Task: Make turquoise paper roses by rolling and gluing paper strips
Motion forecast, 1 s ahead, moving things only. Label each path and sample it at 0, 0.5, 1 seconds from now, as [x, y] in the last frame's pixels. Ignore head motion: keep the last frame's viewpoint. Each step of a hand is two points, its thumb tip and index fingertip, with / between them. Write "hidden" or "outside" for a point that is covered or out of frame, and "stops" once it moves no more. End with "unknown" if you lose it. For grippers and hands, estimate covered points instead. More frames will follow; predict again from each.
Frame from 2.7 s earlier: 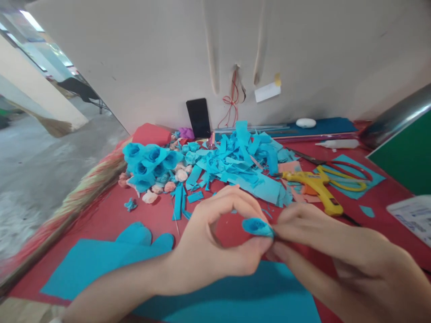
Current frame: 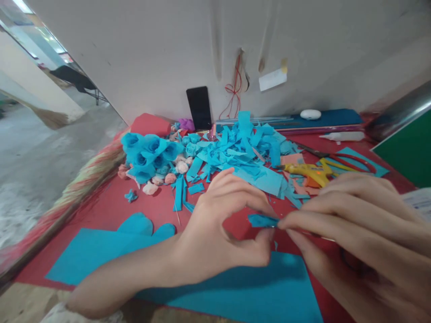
turquoise paper rose on a thin stem: [263, 221] [264, 220] [263, 211]
left hand: [266, 227]/[274, 223] [265, 223]/[272, 224] [265, 218]/[270, 216]

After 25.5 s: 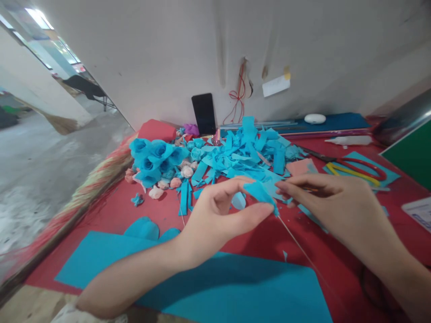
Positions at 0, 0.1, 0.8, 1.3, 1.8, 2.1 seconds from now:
turquoise paper rose on a thin stem: [262, 196] [262, 196] [265, 186] [290, 168] [284, 179] [293, 181]
left hand: [272, 207]/[254, 215] [273, 207]/[255, 215] [267, 193]/[263, 196] [276, 202]/[271, 180] [276, 213]/[281, 204] [270, 203]/[276, 204]

